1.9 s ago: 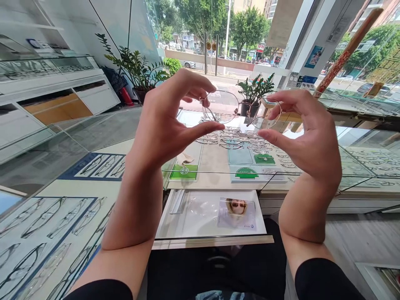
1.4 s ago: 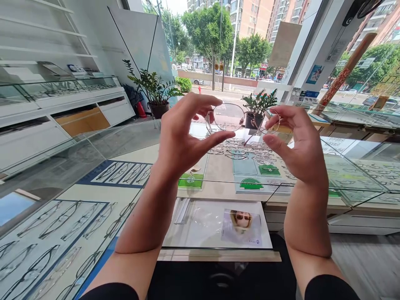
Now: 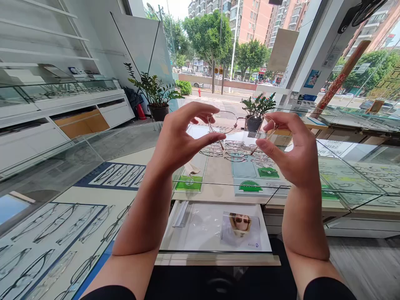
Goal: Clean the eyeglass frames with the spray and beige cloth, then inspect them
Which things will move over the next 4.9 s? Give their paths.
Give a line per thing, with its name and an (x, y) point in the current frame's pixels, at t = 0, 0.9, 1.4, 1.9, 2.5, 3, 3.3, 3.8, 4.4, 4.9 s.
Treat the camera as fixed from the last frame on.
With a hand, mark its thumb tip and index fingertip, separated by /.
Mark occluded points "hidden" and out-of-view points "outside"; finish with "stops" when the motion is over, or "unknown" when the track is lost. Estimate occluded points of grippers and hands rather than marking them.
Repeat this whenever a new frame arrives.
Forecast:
left hand: (229, 139)/(219, 115) (235, 142)/(220, 117) (236, 143)/(221, 118) (236, 142)/(220, 117) (235, 139)/(220, 117) (228, 139)/(214, 117) stops
right hand: (256, 141)/(263, 116) (256, 141)/(255, 121) (256, 140)/(255, 121) (256, 140)/(256, 120) stops

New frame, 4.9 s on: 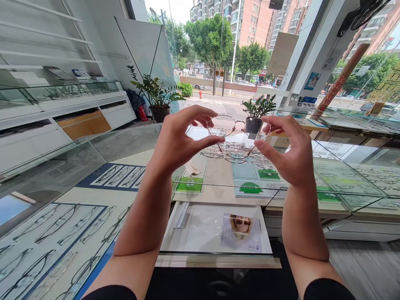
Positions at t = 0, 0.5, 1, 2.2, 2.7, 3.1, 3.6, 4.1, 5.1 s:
thin metal-rimmed eyeglasses: (240, 127) (241, 127) (242, 127) (242, 115) stops
left hand: (228, 141)/(217, 119) (231, 141)/(217, 118) (233, 141)/(220, 118) (225, 129)/(219, 100) (229, 128)/(220, 98) (230, 128)/(217, 99) (231, 131)/(217, 99) (232, 131)/(218, 99) (231, 135)/(217, 98)
right hand: (255, 141)/(259, 121) (255, 140)/(258, 122) (257, 140)/(258, 120) (256, 134)/(267, 105) (254, 133)/(264, 106) (264, 130)/(273, 104) (277, 124)/(268, 113) (279, 124)/(264, 117) (282, 123)/(264, 119)

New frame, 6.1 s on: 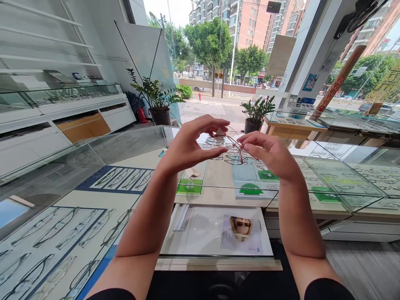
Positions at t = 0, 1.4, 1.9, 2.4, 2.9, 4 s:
thin metal-rimmed eyeglasses: (231, 143) (230, 125) (233, 136) (233, 135) (236, 140) hidden
left hand: (231, 153)/(231, 125) (241, 136)/(235, 143) (232, 136)/(229, 139) (230, 136)/(229, 135) (233, 139)/(232, 139) (219, 150)/(216, 147)
right hand: (244, 145)/(242, 148) (237, 135)/(232, 136) (238, 153)/(236, 148) (225, 188)/(225, 176) (223, 193)/(223, 176) (235, 184)/(225, 174)

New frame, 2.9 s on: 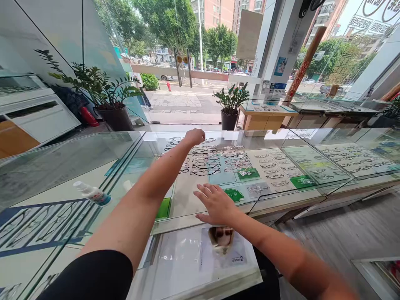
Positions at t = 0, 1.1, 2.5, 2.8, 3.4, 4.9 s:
black-framed eyeglasses: hidden (186, 154) (192, 188) (194, 188) (195, 189) (196, 183)
left hand: (204, 141)/(204, 141) (186, 160)/(182, 156) (194, 189)/(191, 190) (193, 190)/(191, 191) (196, 193)/(194, 191) (195, 191)/(194, 187)
right hand: (195, 217)/(194, 193) (211, 199)/(197, 188) (197, 204)/(197, 186) (198, 195)/(200, 194) (196, 197)/(199, 197) (221, 177)/(219, 176)

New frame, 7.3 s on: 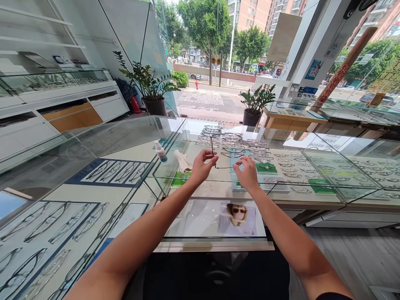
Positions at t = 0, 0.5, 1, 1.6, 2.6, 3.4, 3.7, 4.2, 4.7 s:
black-framed eyeglasses: (216, 154) (224, 159) (229, 158) (238, 156) (231, 162) (224, 168) (234, 163) stops
small spray bottle: (161, 152) (161, 152) (161, 152) (161, 152) (206, 162) (212, 166) (216, 166) (186, 149) (168, 149)
left hand: (219, 156)/(214, 156) (227, 167)/(223, 164) (224, 164)/(224, 161) (166, 146)/(150, 139) (207, 146)/(209, 162) (217, 153)/(214, 171) (221, 157)/(213, 174) (190, 140)/(192, 149) unknown
right hand: (234, 164)/(235, 166) (222, 172)/(221, 162) (224, 170)/(223, 162) (231, 165)/(230, 161) (226, 167)/(225, 165) (222, 176)/(217, 174) (231, 165)/(226, 162) stops

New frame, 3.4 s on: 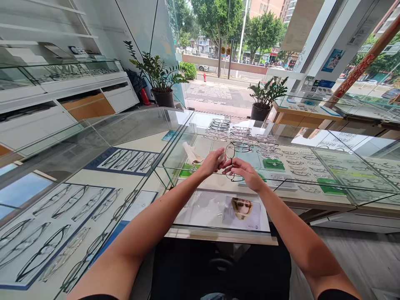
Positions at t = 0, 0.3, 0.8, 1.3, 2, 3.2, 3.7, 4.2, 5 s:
black-framed eyeglasses: (232, 162) (242, 157) stops
small spray bottle: (221, 158) (225, 159) (195, 140) (178, 139) (154, 138) stops
beige cleaning cloth: (191, 154) (191, 154) (191, 154) (191, 154) (191, 154) hidden (230, 172) (229, 160) (232, 161)
left hand: (226, 147)/(222, 164) (229, 150)/(220, 167) (198, 132)/(200, 141) unknown
right hand: (230, 169)/(225, 167) (239, 159)/(234, 156) (240, 157)/(236, 154) (240, 158)/(235, 156) (240, 159)/(236, 156) (240, 159)/(235, 156) (242, 157)/(237, 154) (248, 152)/(243, 149) (245, 151)/(239, 155)

